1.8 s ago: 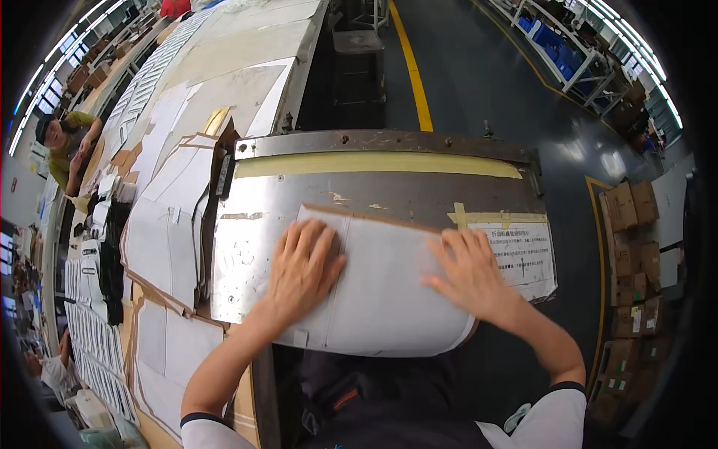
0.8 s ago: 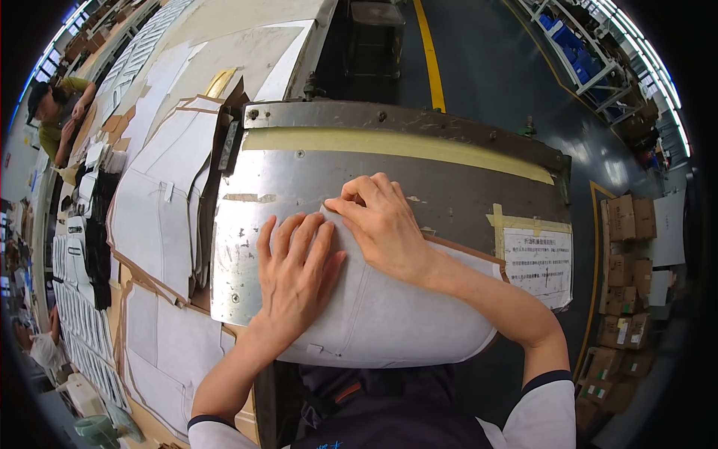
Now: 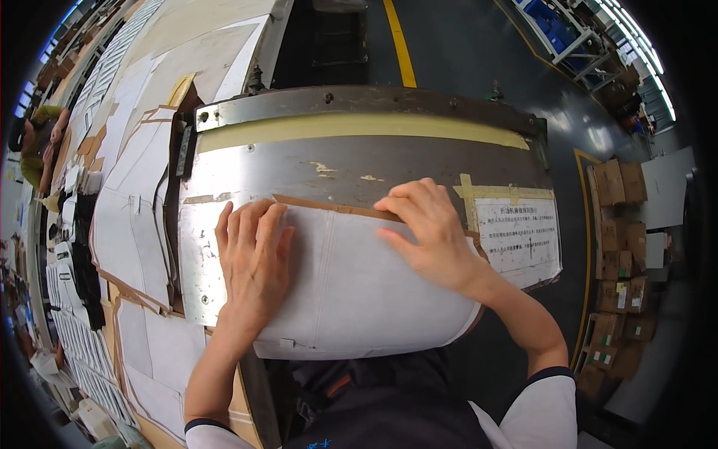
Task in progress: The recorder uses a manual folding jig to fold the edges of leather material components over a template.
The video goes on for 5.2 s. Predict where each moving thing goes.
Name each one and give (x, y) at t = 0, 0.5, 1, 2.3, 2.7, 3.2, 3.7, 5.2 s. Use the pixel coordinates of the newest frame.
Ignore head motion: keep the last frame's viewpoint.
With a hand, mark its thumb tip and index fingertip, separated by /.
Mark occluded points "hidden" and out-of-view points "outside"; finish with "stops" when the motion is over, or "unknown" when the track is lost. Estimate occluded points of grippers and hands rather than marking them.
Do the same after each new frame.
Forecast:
left hand: (283, 231)/(282, 206) (324, 246)/(335, 226) (318, 256)/(342, 220) (316, 253)/(344, 215) (316, 254)/(340, 215) (313, 247)/(333, 213) (329, 239)/(336, 207) (332, 248)/(346, 212)
right hand: (384, 233)/(385, 209) (341, 220)/(349, 207) (352, 214)/(353, 210) (360, 214)/(371, 199) (355, 215)/(357, 212) (375, 217)/(369, 211) (375, 226)/(371, 216) (383, 228)/(384, 222)

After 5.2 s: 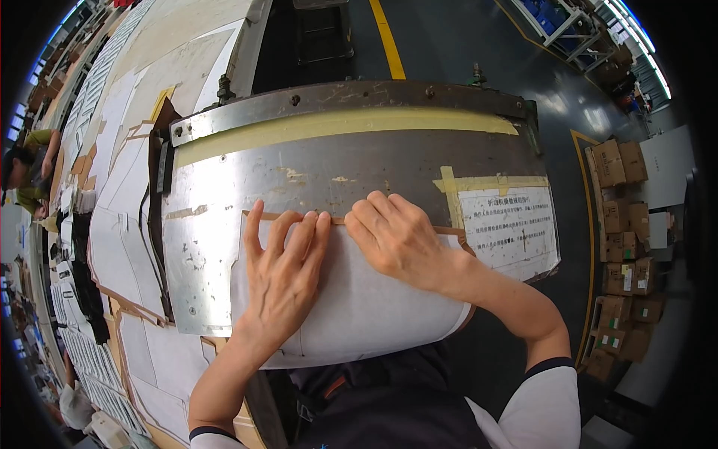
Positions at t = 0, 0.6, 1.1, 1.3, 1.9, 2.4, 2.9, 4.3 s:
white-lined leather panel with brown edges: (348, 292) (351, 294) (355, 295) (363, 296) (371, 297) (358, 305) (364, 309) (391, 256)
left hand: (311, 252)/(321, 216) (321, 256)/(332, 217) (327, 257)/(339, 220) (327, 257)/(342, 219) (336, 261)/(356, 222) (256, 251)/(270, 216) (292, 252)/(299, 220) (286, 338)/(264, 324)
right hand: (362, 230)/(362, 223) (364, 228)/(364, 224) (386, 227)/(390, 218) (391, 244)/(388, 219) (387, 244)/(378, 226) (393, 244)/(388, 231) (353, 240)/(334, 219) (343, 75)/(344, 46)

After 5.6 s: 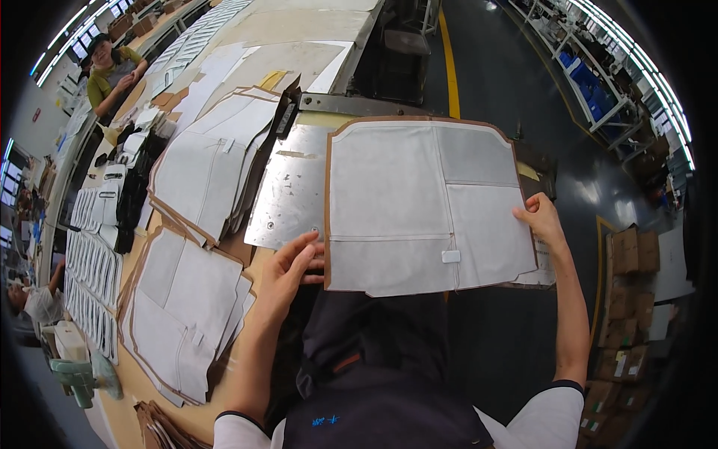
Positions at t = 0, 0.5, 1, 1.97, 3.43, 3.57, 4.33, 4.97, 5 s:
white-lined leather panel with brown edges: (426, 204) (424, 203) (351, 153) (209, 154) stops
white-lined leather panel with brown edges: (179, 312) (179, 312) (179, 312) (179, 312) (181, 316) (172, 323) (331, 183) (409, 220) (409, 221)
left hand: (311, 246)/(318, 237) (327, 227)/(328, 205) (260, 242)/(254, 215) (198, 248)/(205, 241) (240, 333)/(246, 321) (239, 336)/(246, 324) (266, 241)/(271, 225) (358, 128)/(342, 107) (363, 129)/(345, 105)
right hand: (514, 211)/(529, 207) (523, 211)/(529, 191) (519, 99)/(518, 74) (247, 190)/(238, 183) (228, 265)/(236, 258) (208, 288)/(218, 284) (555, 244)/(549, 234) (485, 280)/(484, 282) (492, 242)/(492, 244)

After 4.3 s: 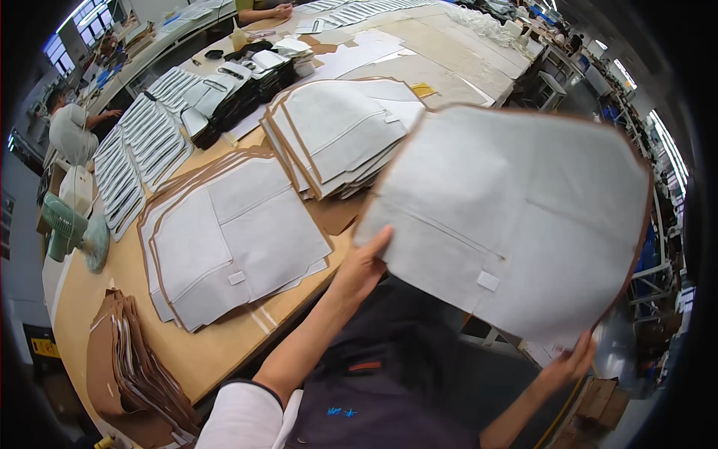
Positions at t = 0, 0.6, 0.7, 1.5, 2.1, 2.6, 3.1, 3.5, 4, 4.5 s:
white-lined leather panel with brown edges: (510, 219) (496, 272) (497, 273) (508, 269) (498, 271) (492, 280) (499, 279) (511, 292) (496, 297) (489, 298)
left hand: (387, 225)/(389, 214) (488, 180)/(484, 157) (491, 183)/(487, 157) (499, 246)/(510, 221) (487, 236)/(502, 215) (489, 230)/(500, 211) (501, 219)/(510, 203) (501, 255)/(518, 234) (502, 283)/(518, 267) (496, 285)/(513, 271)
right hand: (580, 340)/(578, 332) (523, 345)/(521, 346) (539, 319)/(538, 321) (518, 266)/(531, 244) (514, 262)/(527, 243) (513, 254)/(524, 235) (523, 246)/(535, 229) (539, 270)/(547, 260) (583, 254)/(579, 261) (581, 260)/(576, 265)

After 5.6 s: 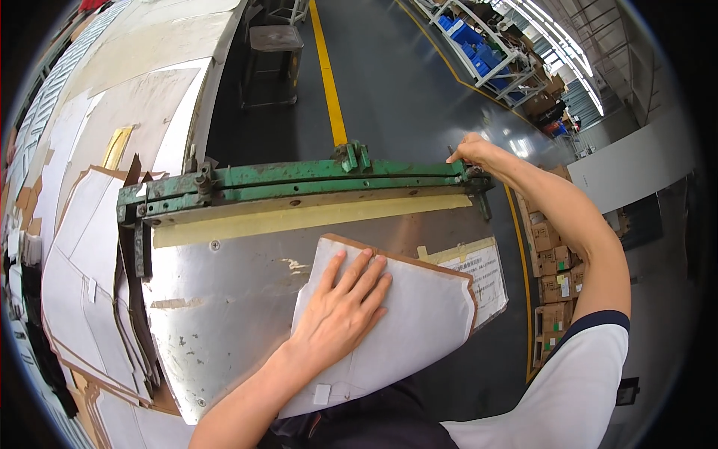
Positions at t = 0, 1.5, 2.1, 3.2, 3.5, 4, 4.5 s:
white-lined leather panel with brown edges: (376, 326) (370, 304) (361, 302) (356, 296) (360, 297) (357, 299) (354, 302)
left hand: (382, 309)/(385, 277) (357, 254)/(346, 210) (315, 228)/(308, 196) (318, 235)/(294, 202) (316, 236)/(297, 204) (307, 228)/(294, 197) (316, 240)/(292, 205)
right hand: (446, 161)/(460, 158) (388, 267)/(390, 229) (354, 237)/(355, 198) (366, 231)/(381, 193) (370, 234)/(382, 196) (364, 235)/(381, 193) (363, 244)/(378, 196)

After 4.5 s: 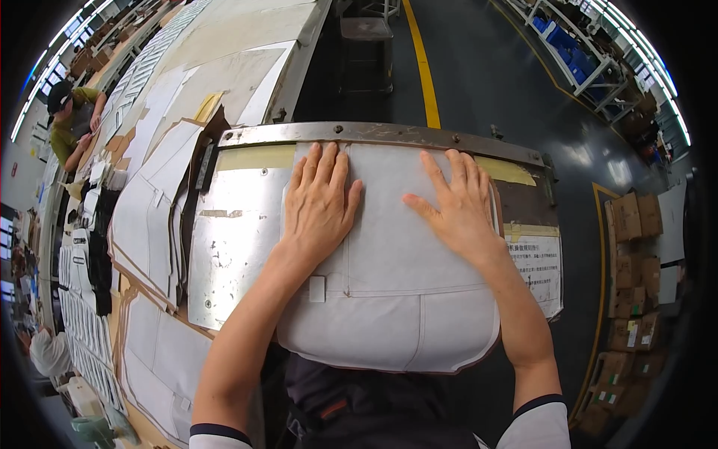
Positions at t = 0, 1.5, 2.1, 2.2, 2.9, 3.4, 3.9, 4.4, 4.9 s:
white-lined leather panel with brown edges: (387, 258) (385, 264) (393, 264) (397, 264) (409, 269) (409, 269) (410, 269) hidden hidden
left hand: (358, 185)/(342, 153) (364, 181)/(346, 148) (382, 208)/(356, 166) (390, 229)/(362, 180) (417, 256)/(400, 204) unknown
right hand: (407, 200)/(429, 157) (415, 195)/(432, 156) (424, 203)/(441, 166) (430, 216)/(444, 176) (292, 102)/(303, 111) (269, 110)/(271, 123) (263, 115)/(278, 122) (275, 109)/(272, 118) (258, 112)/(267, 123)

